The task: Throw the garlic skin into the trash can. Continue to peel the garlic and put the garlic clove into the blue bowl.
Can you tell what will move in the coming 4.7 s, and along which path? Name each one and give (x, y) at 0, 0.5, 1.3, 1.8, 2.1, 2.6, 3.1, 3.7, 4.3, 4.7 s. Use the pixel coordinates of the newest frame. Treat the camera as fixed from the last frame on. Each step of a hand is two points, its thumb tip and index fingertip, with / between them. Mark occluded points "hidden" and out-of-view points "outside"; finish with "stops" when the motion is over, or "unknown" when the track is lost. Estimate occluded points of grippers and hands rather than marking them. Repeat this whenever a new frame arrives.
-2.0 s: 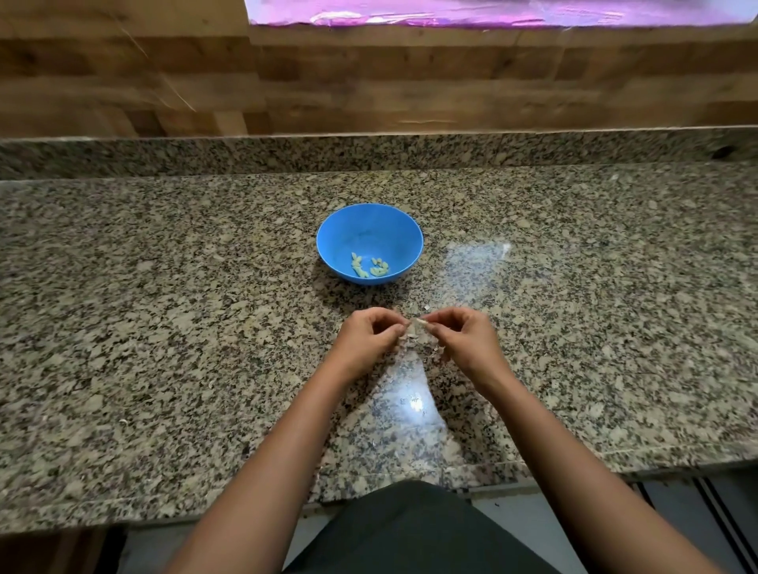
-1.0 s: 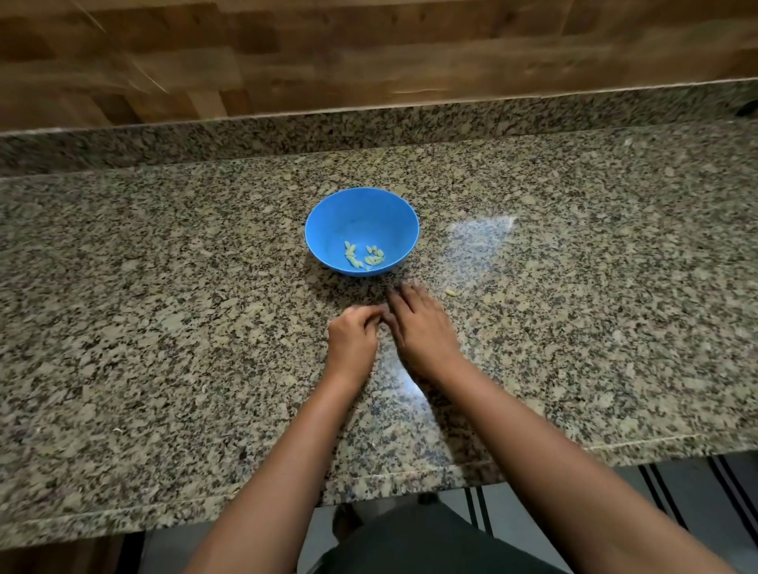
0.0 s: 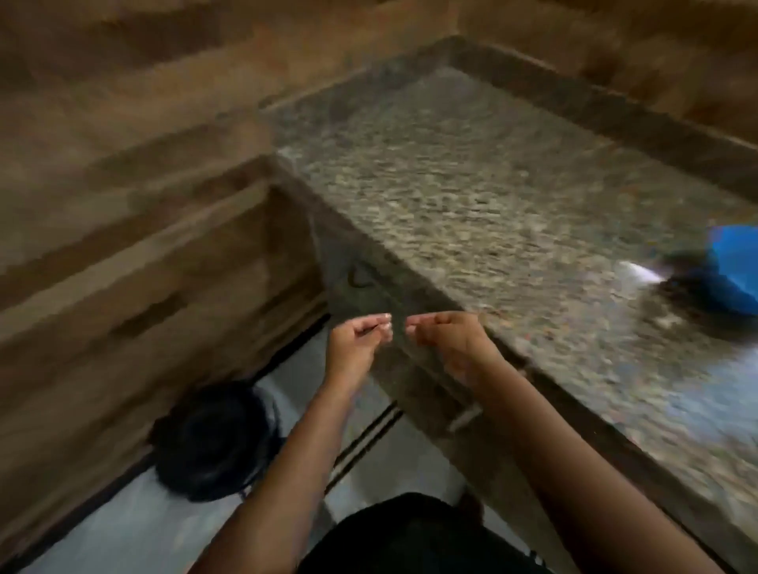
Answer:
garlic skin scraps: (390, 328) (142, 399) hidden hidden hidden hidden hidden hidden hidden hidden
piece of garlic bulb: (667, 320) hidden hidden hidden hidden hidden hidden hidden (688, 319) (718, 324)
left hand: (388, 328)/(389, 318) (144, 402)/(146, 398) (119, 396)/(151, 399) (137, 361)/(157, 359) (280, 270)/(284, 271) (654, 291)/(670, 299) (754, 322)/outside (694, 291)/(700, 294) (692, 319)/(700, 313) (722, 323)/(728, 317)
right hand: (409, 339)/(404, 329) (172, 369)/(170, 368) (153, 394)/(155, 404) (172, 343)/(164, 352) (321, 270)/(312, 268) (716, 311)/(708, 308) outside outside (716, 330)/(709, 328) (724, 325)/(717, 324)

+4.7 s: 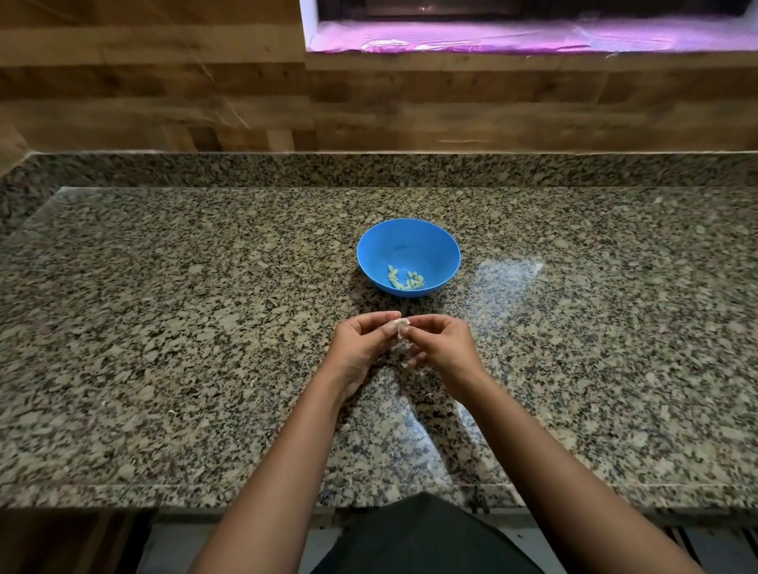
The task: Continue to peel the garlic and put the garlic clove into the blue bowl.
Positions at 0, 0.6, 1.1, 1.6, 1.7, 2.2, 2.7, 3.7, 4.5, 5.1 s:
left hand: (400, 326)/(401, 317) (403, 330)/(403, 324) (405, 329)/(401, 322) (405, 332)/(403, 325) (406, 332)/(404, 326) (392, 318)/(396, 309) (395, 319)/(399, 318) (388, 331)/(386, 320) (374, 331)/(374, 325) (375, 320)/(376, 315)
right hand: (400, 329)/(399, 327) (399, 332)/(398, 330) (399, 332)/(397, 332) (400, 336)/(399, 340) (401, 336)/(399, 340) (405, 322)/(399, 329) (398, 328)/(395, 334) (386, 333)/(384, 335) (393, 333)/(394, 330) (389, 327)/(388, 324)

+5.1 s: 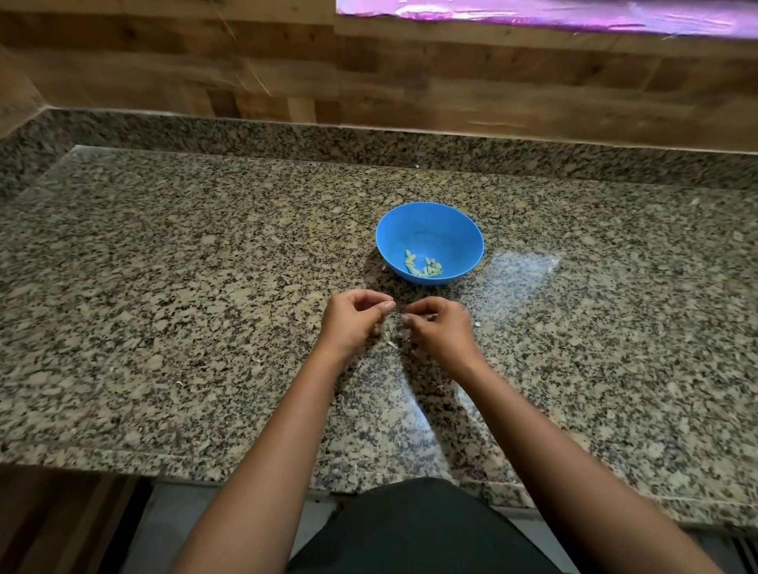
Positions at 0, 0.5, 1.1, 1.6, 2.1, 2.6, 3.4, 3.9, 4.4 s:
small garlic clove: (405, 316) (438, 325) (457, 343) (473, 358) (460, 324) (463, 337) (465, 341) (457, 336) (443, 337)
left hand: (391, 306)/(392, 302) (444, 326)/(446, 331) (461, 380)/(443, 335) (465, 353)/(458, 356) (462, 318)/(465, 340) (460, 325)/(458, 349) (459, 342)/(462, 344) (454, 336)/(460, 335) (443, 338)/(449, 328)
right hand: (404, 314)/(404, 312) (447, 330)/(443, 326) (467, 354)/(468, 356) (473, 359)/(468, 366) (468, 332)/(464, 336) (468, 341)/(463, 347) (473, 340)/(465, 343) (455, 335)/(457, 343) (470, 337)/(463, 333)

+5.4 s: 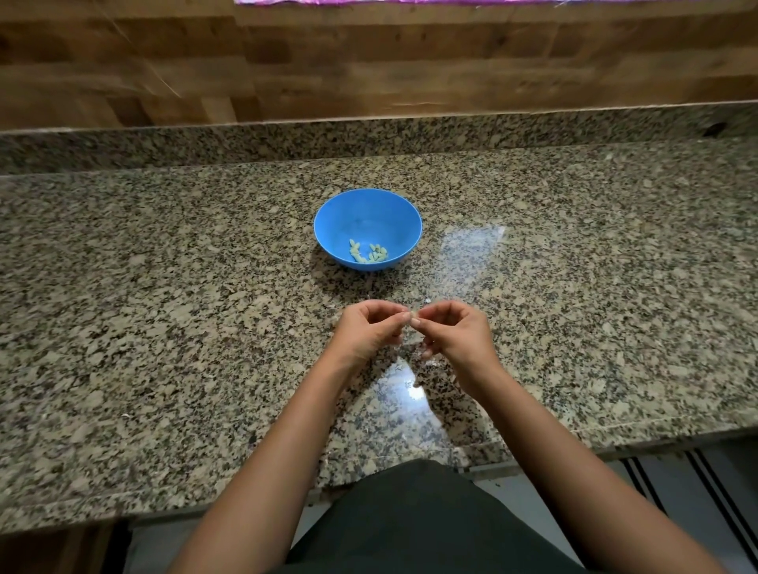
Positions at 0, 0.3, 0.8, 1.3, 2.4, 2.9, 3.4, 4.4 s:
right hand: (411, 322)/(419, 320) (409, 321)/(416, 315) (409, 318)/(410, 312) (412, 315)/(427, 303) (412, 319)/(430, 307) (421, 314)/(408, 317) (413, 318)/(405, 315) (421, 311)/(414, 315)

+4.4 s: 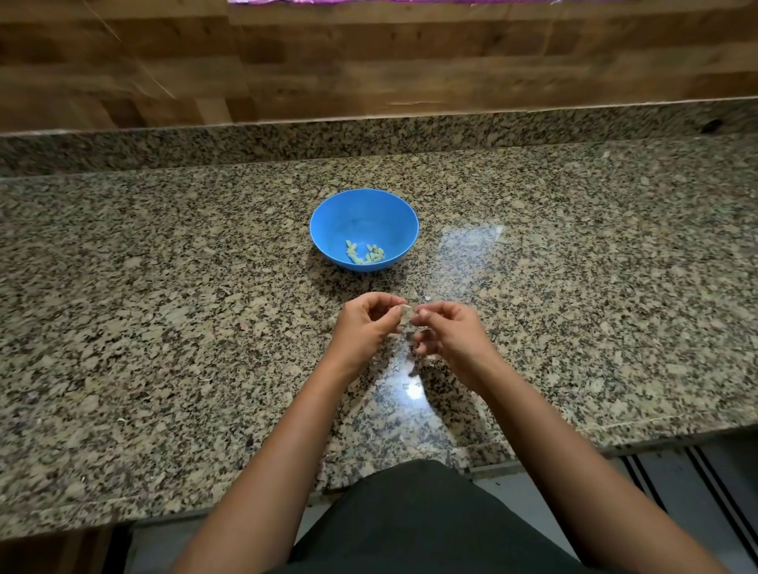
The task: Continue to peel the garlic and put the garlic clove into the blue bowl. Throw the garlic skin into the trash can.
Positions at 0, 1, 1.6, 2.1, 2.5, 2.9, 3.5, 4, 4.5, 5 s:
small garlic clove: (418, 312) (454, 273) (444, 281) (444, 281) (444, 281) (444, 281) (444, 281) hidden hidden hidden
white garlic skin pieces: hidden hidden (375, 303) (382, 313) (387, 321) (449, 305) (461, 306) (411, 334) outside outside
left hand: (402, 310)/(406, 305) (407, 309)/(409, 307) (384, 336)/(388, 318) (359, 323)/(354, 304) (360, 326)/(355, 305) (434, 364)/(380, 308) (421, 328)/(432, 309) (377, 350)/(376, 339) outside outside
right hand: (418, 312)/(411, 316) (453, 276)/(454, 269) (409, 337)/(426, 300) (363, 312)/(370, 282) (389, 328)/(388, 319) (447, 311)/(442, 311) (457, 313)/(456, 313) (409, 338)/(413, 338) outside outside

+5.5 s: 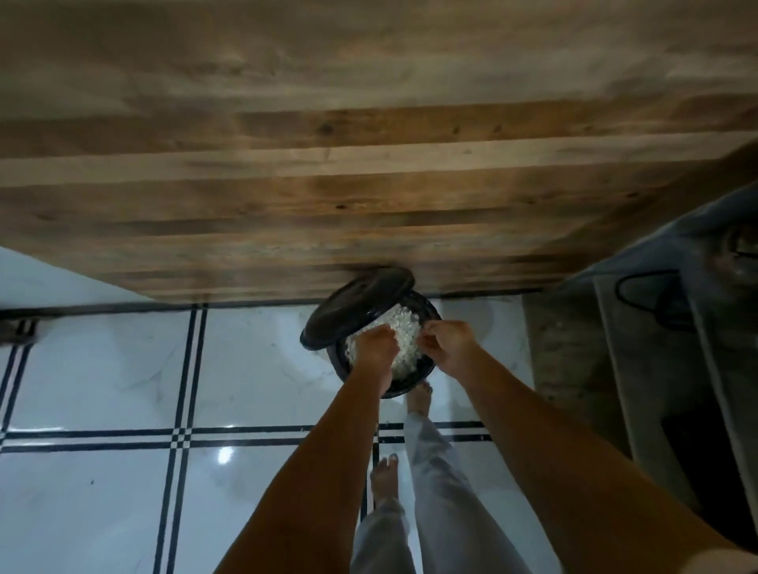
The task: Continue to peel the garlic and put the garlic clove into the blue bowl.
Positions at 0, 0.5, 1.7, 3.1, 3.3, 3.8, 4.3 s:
left hand: (396, 337)/(402, 336) (425, 324)/(432, 322) outside outside outside outside unknown
right hand: (423, 330)/(420, 329) (422, 310)/(410, 318) unknown

